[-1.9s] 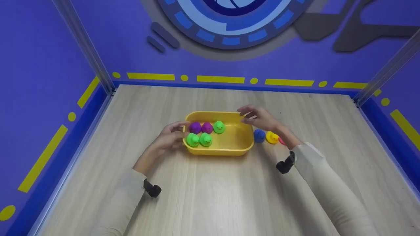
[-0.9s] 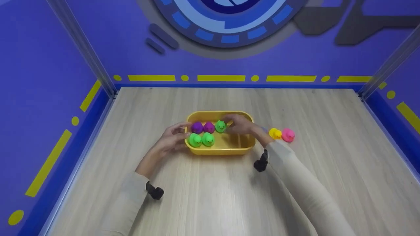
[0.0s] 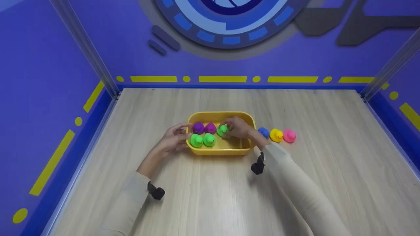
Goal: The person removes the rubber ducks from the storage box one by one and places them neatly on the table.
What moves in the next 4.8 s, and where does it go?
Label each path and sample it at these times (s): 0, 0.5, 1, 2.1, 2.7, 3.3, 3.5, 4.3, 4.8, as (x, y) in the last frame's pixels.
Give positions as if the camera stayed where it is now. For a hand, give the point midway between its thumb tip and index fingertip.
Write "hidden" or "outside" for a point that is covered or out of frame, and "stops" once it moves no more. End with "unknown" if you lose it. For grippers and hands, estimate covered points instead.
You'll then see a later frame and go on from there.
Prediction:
green rubber duck: (223, 131) (225, 127) (223, 120) (250, 118) (268, 116) (282, 118) (287, 119) (304, 123) (309, 130)
right hand: (225, 134) (226, 130) (225, 124) (253, 121) (271, 118) (283, 121) (288, 122) (305, 125) (311, 133)

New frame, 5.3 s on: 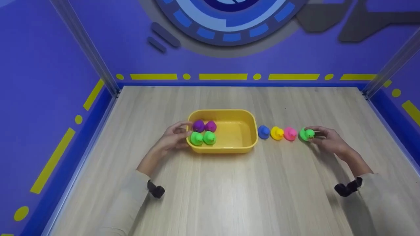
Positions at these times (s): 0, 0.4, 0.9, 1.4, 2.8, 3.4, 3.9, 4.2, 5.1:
right hand: (307, 136) (306, 138) (305, 138) (305, 138) (310, 128) (291, 125) (278, 123) (267, 120) (237, 118)

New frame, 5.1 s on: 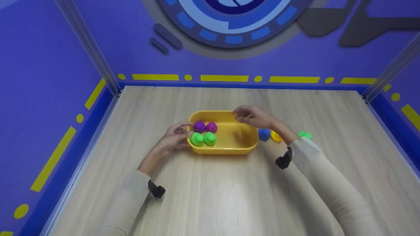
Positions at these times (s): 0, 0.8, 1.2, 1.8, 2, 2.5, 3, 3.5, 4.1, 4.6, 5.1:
green rubber duck: (210, 138) (210, 138) (210, 140) (216, 139) (218, 136) (226, 129) (248, 120) (281, 117) (310, 121) (317, 128) (320, 135)
right hand: (238, 119) (212, 140) (212, 144) (219, 142) (221, 138) (227, 133) (249, 123) (282, 119) (312, 123) (318, 130) (321, 137)

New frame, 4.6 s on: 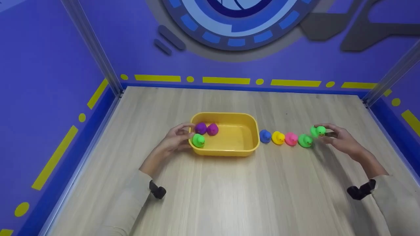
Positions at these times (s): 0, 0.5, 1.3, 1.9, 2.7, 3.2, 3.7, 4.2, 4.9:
green rubber duck: (318, 132) (321, 139) (319, 144) stops
right hand: (319, 134) (321, 140) (320, 146) (325, 145) (332, 133) (320, 126) (302, 126) (289, 128) (273, 125)

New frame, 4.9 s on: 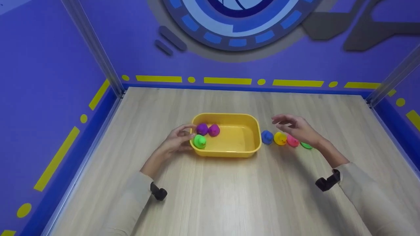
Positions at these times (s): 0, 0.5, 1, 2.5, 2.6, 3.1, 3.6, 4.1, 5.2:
magenta rubber duck: (214, 130) (214, 130) (214, 130) (215, 131) (216, 132) (220, 137) (225, 130) (225, 127) (240, 124)
right hand: (275, 125) (258, 123) (245, 122) (215, 136) (215, 137) (219, 142) (223, 136) (223, 133) (239, 129)

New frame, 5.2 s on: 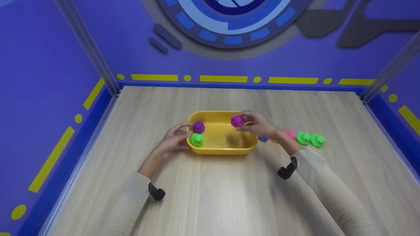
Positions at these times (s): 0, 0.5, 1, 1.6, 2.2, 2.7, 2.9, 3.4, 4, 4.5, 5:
magenta rubber duck: (237, 121) (244, 122) (256, 121) (272, 120) (288, 120) (300, 125) (303, 126) (313, 126) (323, 129) (331, 129) (334, 135)
right hand: (236, 126) (244, 127) (256, 127) (273, 125) (288, 125) (299, 130) (303, 129) (313, 130) (324, 132) (331, 133) (334, 138)

